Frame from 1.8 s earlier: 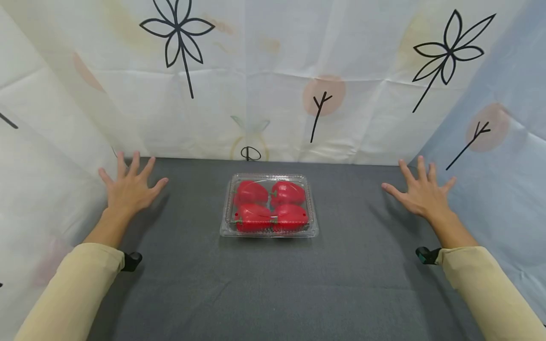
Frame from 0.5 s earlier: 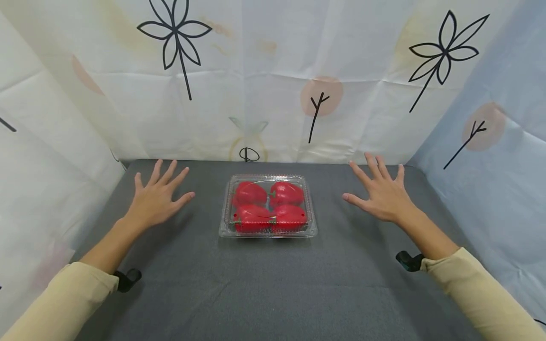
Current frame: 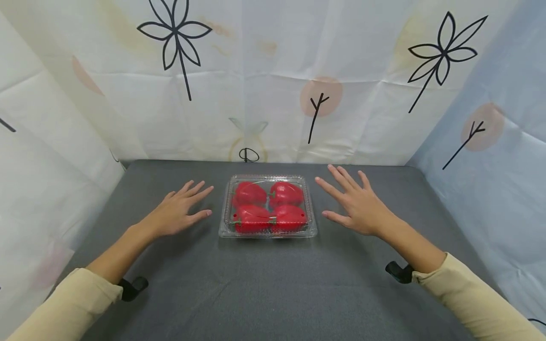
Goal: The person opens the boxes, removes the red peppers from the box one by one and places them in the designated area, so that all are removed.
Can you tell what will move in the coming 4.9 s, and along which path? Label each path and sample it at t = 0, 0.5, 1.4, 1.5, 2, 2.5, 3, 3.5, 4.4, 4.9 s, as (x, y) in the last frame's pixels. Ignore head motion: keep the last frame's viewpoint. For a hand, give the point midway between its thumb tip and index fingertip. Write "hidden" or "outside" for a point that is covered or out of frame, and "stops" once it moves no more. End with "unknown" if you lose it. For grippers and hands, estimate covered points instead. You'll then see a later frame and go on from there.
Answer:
left hand: (208, 201) (218, 213) (220, 217) (220, 216) (225, 220) stops
right hand: (320, 198) (301, 222) (281, 234) (280, 234) (272, 234) (264, 236) (254, 239) (245, 241) (239, 241) (238, 241)

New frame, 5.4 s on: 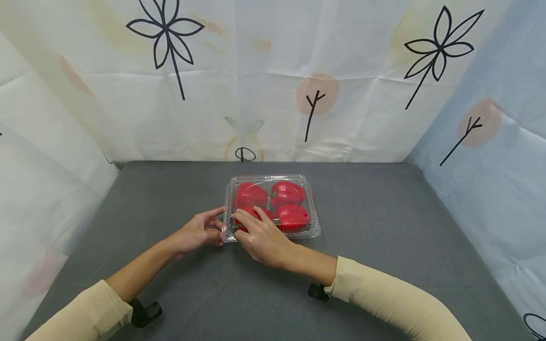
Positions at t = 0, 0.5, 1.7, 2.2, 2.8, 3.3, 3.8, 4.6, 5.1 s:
right hand: (235, 243) (236, 239) (236, 240) (236, 240) (233, 234) (233, 237) (237, 237) (273, 228) (304, 212)

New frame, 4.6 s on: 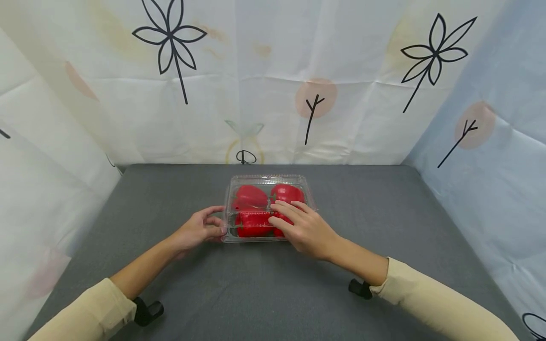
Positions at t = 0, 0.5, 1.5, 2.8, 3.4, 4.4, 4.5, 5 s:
clear plastic clamshell box: (270, 208) (270, 208) (270, 209) (271, 210) (273, 214) (274, 224) stops
left hand: (223, 219) (223, 219) (223, 222) (223, 228) (226, 232) (227, 240) stops
right hand: (274, 228) (304, 213) (314, 168) (312, 132) (308, 140) (303, 167) (302, 168) (299, 176)

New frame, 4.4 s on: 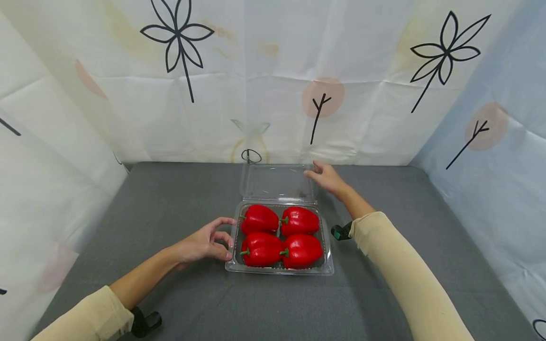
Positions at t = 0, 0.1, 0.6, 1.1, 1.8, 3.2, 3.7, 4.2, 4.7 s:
right hand: (309, 166) (308, 168) (305, 176) (310, 190) (310, 235) (300, 248) stops

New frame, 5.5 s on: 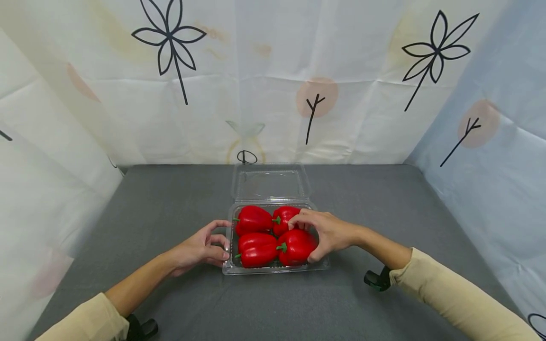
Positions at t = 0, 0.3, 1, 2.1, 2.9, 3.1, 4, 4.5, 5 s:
red bell pepper: (297, 246) (296, 245) (298, 242) (336, 196) (355, 179) (362, 180) (373, 185) stops
right hand: (298, 246) (298, 244) (297, 238) (336, 192) (358, 175) (364, 175) (379, 181) (372, 172) (332, 184)

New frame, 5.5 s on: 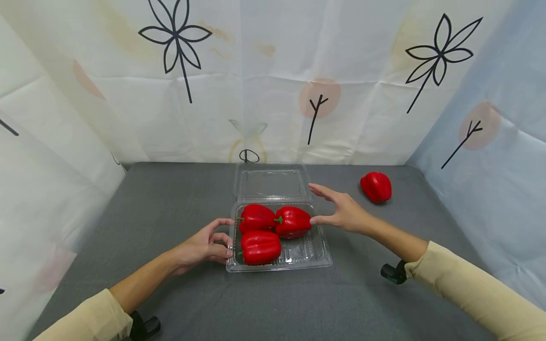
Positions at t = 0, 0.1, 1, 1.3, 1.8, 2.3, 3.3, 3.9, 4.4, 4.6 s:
red bell pepper: (293, 222) (293, 222) (292, 223) (291, 224) (290, 224) (292, 228) (303, 232) (320, 218) (337, 195) (342, 185)
right hand: (309, 204) (305, 208) (290, 222) (288, 222) (286, 222) (285, 226) (296, 229) (314, 217) (334, 191) (341, 180)

